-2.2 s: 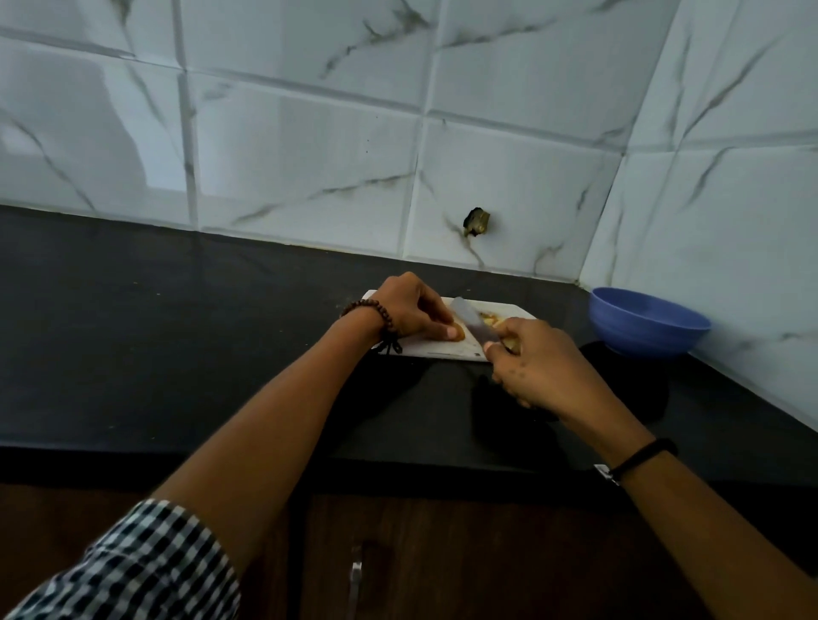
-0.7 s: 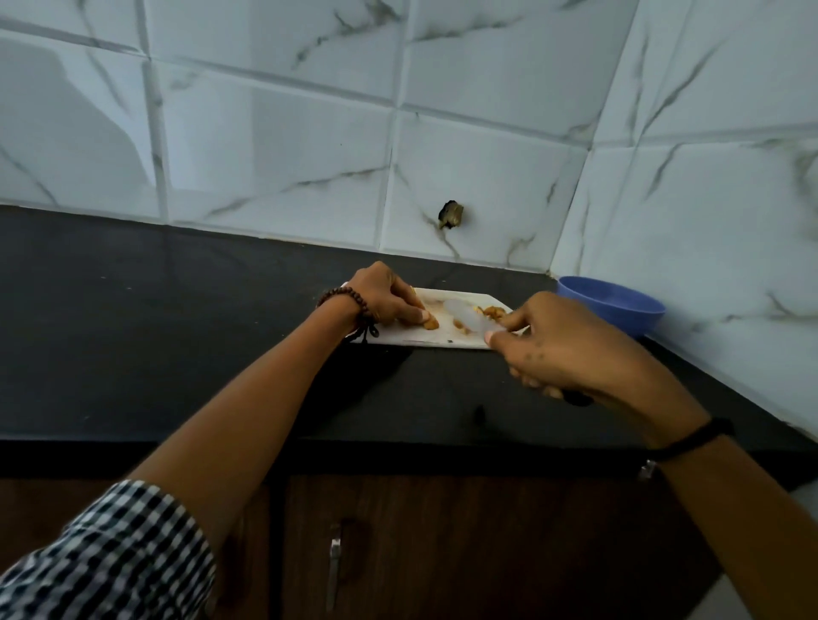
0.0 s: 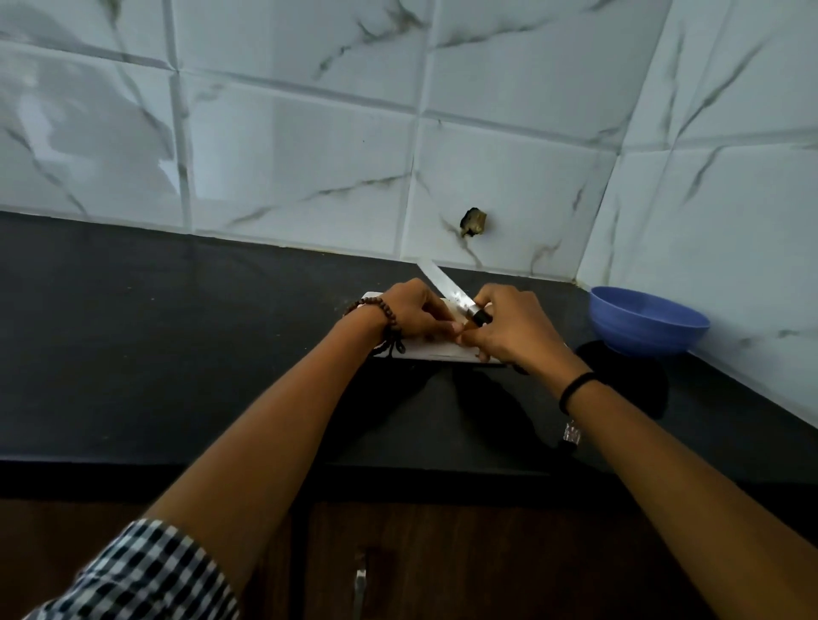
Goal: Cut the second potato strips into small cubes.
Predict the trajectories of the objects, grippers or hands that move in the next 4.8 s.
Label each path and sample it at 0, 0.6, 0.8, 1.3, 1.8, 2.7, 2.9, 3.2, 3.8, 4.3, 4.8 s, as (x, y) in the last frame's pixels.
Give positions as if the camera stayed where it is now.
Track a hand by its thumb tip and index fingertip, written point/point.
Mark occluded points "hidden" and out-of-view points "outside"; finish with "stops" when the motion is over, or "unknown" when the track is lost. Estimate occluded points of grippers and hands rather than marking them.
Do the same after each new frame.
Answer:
black-handled kitchen knife: (458, 295) (462, 304) (472, 300) (474, 323) (478, 328) (497, 348) (500, 325) (479, 331) (475, 327) (460, 314) (486, 347)
right hand: (459, 337)/(471, 320) (469, 340)/(473, 319) (476, 317)/(486, 331) (485, 335)/(474, 332) (487, 337)/(491, 355) (507, 358)/(508, 362) (508, 335)/(506, 333) (487, 339)/(489, 341) (484, 344)/(489, 355) (466, 340)/(469, 321) (498, 366)/(505, 363)

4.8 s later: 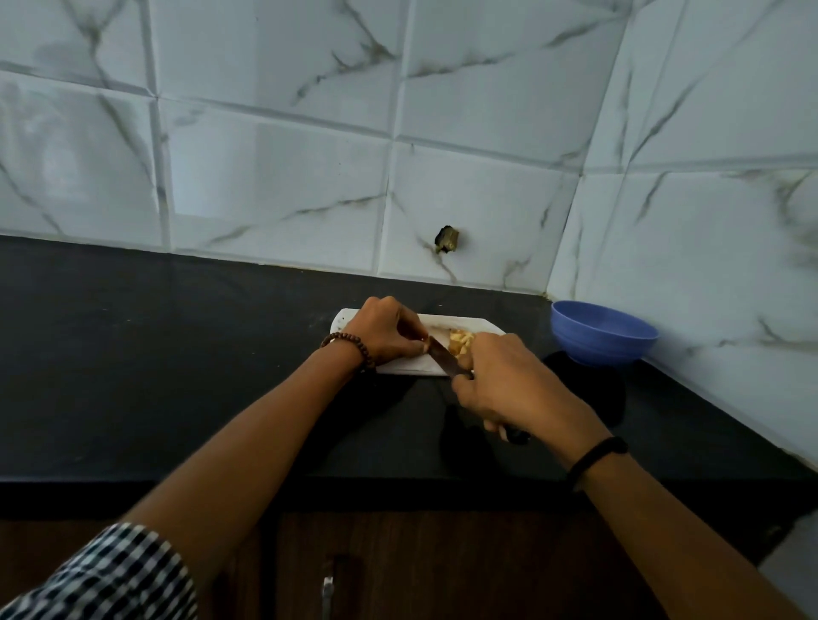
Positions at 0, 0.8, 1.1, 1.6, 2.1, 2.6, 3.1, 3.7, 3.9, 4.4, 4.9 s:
black-handled kitchen knife: (449, 362) (458, 360) (464, 344) (461, 349) (448, 327) (440, 337) (430, 330) (432, 358) (449, 351) (433, 304) (439, 305)
potato strip: hidden (405, 321) (405, 321) (401, 325) (418, 335) (417, 338) (417, 338) (409, 336) (416, 338) (402, 326) hidden
left hand: (427, 345)/(426, 336) (378, 308)/(390, 295) (400, 319)/(410, 299) (406, 322)/(401, 320) (417, 326)/(424, 329) (422, 332)/(414, 331) (422, 329)/(415, 330) (413, 324)/(406, 323) (411, 324)/(413, 322) (400, 318)/(400, 320) (435, 332)/(426, 330)
right hand: (460, 379)/(467, 377) (465, 366)/(465, 352) (470, 354)/(470, 344) (466, 354)/(467, 338) (457, 338)/(450, 329) (451, 345)/(444, 341) (432, 333)/(442, 350) (438, 366)/(448, 371) (448, 354)/(454, 357) (425, 335)/(435, 327) (450, 318)/(447, 338)

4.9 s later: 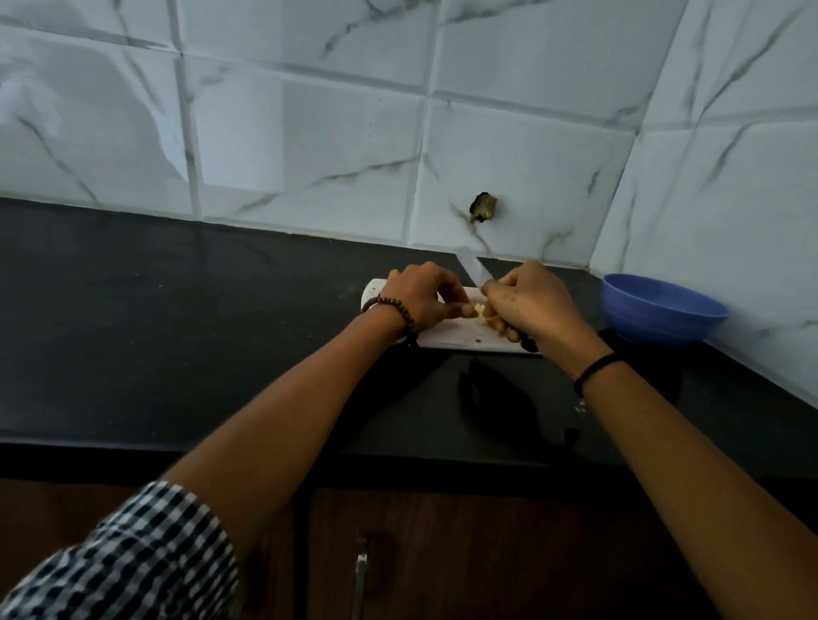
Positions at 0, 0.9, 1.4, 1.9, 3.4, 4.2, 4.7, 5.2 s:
black-handled kitchen knife: (481, 275) (486, 320) (514, 345) (498, 331) (478, 304) (478, 311) (478, 314) (468, 313)
potato strip: hidden hidden hidden (434, 306) (450, 312) stops
left hand: (474, 305)/(464, 302) (474, 313)/(469, 310) (472, 312)/(465, 310) (436, 281)/(446, 276) (448, 315)/(445, 304) stops
right hand: (492, 290)/(488, 312) (488, 332)/(498, 340) (525, 356)/(528, 358) (508, 338)/(499, 322) (490, 312)/(483, 307) (488, 315)/(482, 313) (488, 316)/(480, 326) (478, 319)/(483, 341)

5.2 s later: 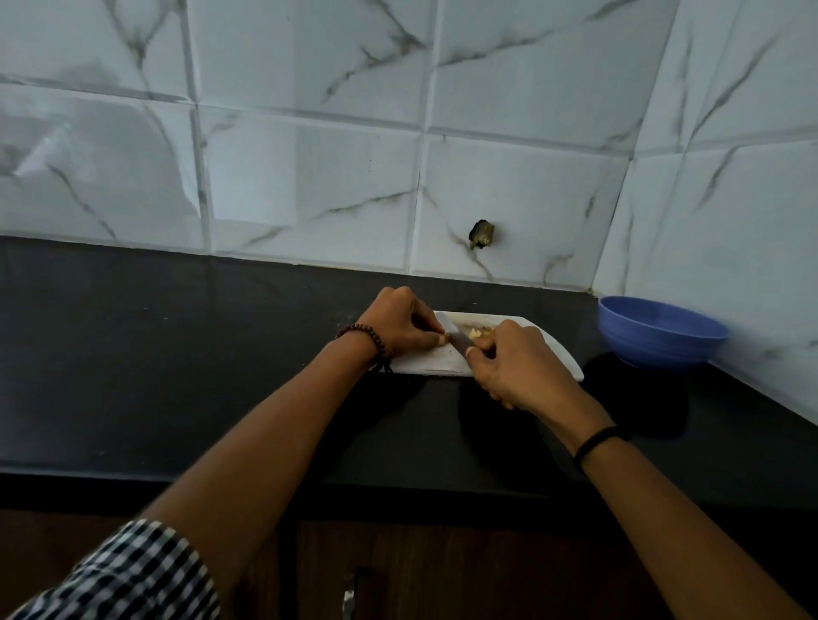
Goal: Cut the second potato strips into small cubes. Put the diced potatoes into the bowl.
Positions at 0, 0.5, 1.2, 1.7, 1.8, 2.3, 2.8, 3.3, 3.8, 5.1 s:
black-handled kitchen knife: (459, 339) (476, 356) (464, 339) (457, 337) (455, 337) (456, 348) (477, 345) (430, 349) (414, 344) (423, 360)
handful of diced potato: (481, 334) (481, 334) (481, 334) (481, 334) (481, 334) (481, 334) (481, 334) (481, 334) (481, 334) (524, 344)
left hand: (444, 337)/(440, 332) (439, 337)/(438, 331) (443, 337)/(438, 332) (439, 337)/(437, 332) (439, 336)/(437, 332) (437, 335)/(438, 329) (427, 332)/(434, 329) (389, 305)/(402, 299) (390, 306)/(405, 299) (493, 364)/(470, 340)
right hand: (468, 345)/(475, 366) (489, 365)/(497, 365) (476, 346)/(472, 354) (464, 346)/(468, 361) (461, 346)/(467, 358) (465, 365)/(471, 358) (484, 358)/(487, 362) (431, 358)/(444, 343) (423, 326)/(433, 332) (521, 362)/(537, 333)

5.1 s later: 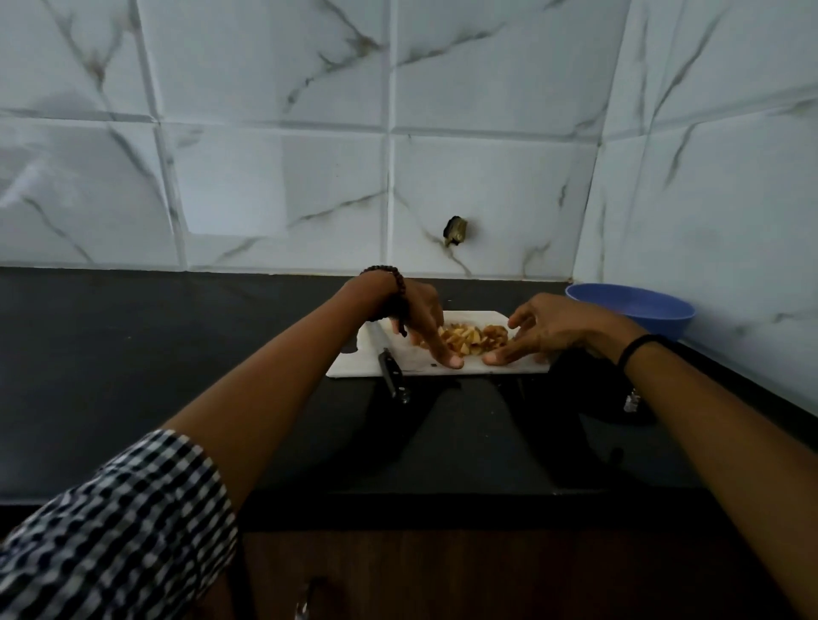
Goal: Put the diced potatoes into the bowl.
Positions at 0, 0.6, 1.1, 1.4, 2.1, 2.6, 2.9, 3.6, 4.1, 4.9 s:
handful of diced potato: (470, 339) (481, 321) (491, 308) (507, 290) (641, 282) hidden hidden hidden hidden hidden
handful of diced potato: hidden hidden (474, 342) (474, 342) (474, 342) (474, 342) (474, 342) (468, 336) (468, 332) (595, 265)
left hand: (456, 361)/(438, 338) (471, 344)/(475, 322) (475, 325)/(481, 307) (491, 308)/(493, 292) (607, 293)/(610, 281) (612, 281)/(619, 273) (536, 271)/(548, 268) (454, 340)/(445, 317) (455, 330)/(459, 325) (581, 278)/(582, 264)
right hand: (484, 357)/(506, 327) (482, 341)/(473, 330) (485, 320)/(480, 317) (494, 303)/(491, 298) (625, 292)/(620, 286) (628, 273)/(628, 275) (551, 285)/(557, 282) (478, 339)/(494, 333) (476, 345)/(467, 334) (601, 278)/(591, 275)

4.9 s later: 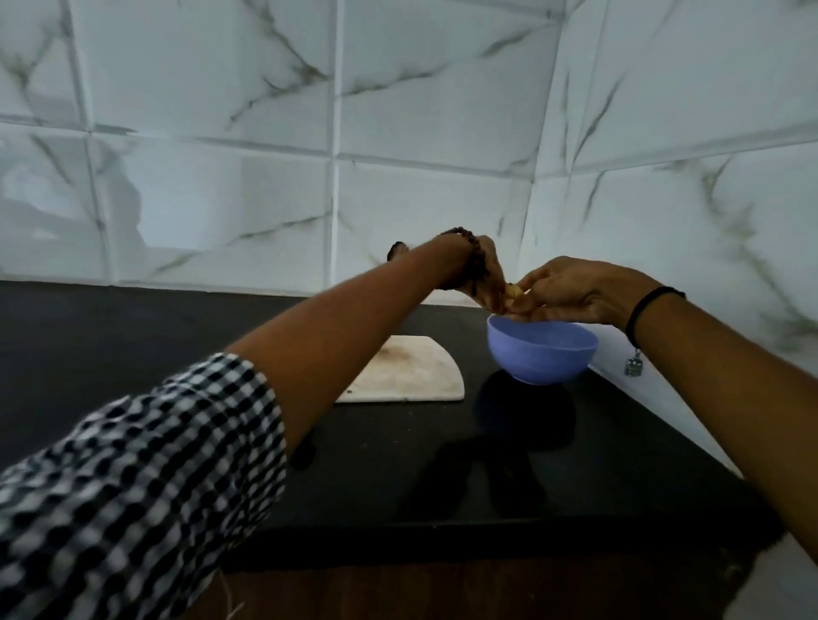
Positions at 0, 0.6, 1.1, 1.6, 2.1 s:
black-handled kitchen knife: (294, 374) (294, 374) (294, 374) (273, 419) (341, 391)
left hand: (497, 308)/(499, 295) (514, 314)/(525, 310) (435, 315)/(451, 312) (297, 347)/(310, 340) (293, 356)/(302, 350)
right hand: (511, 309)/(504, 305) (537, 320)/(537, 319) (458, 325)/(459, 324) (270, 387)/(295, 380) (370, 391)/(379, 389)

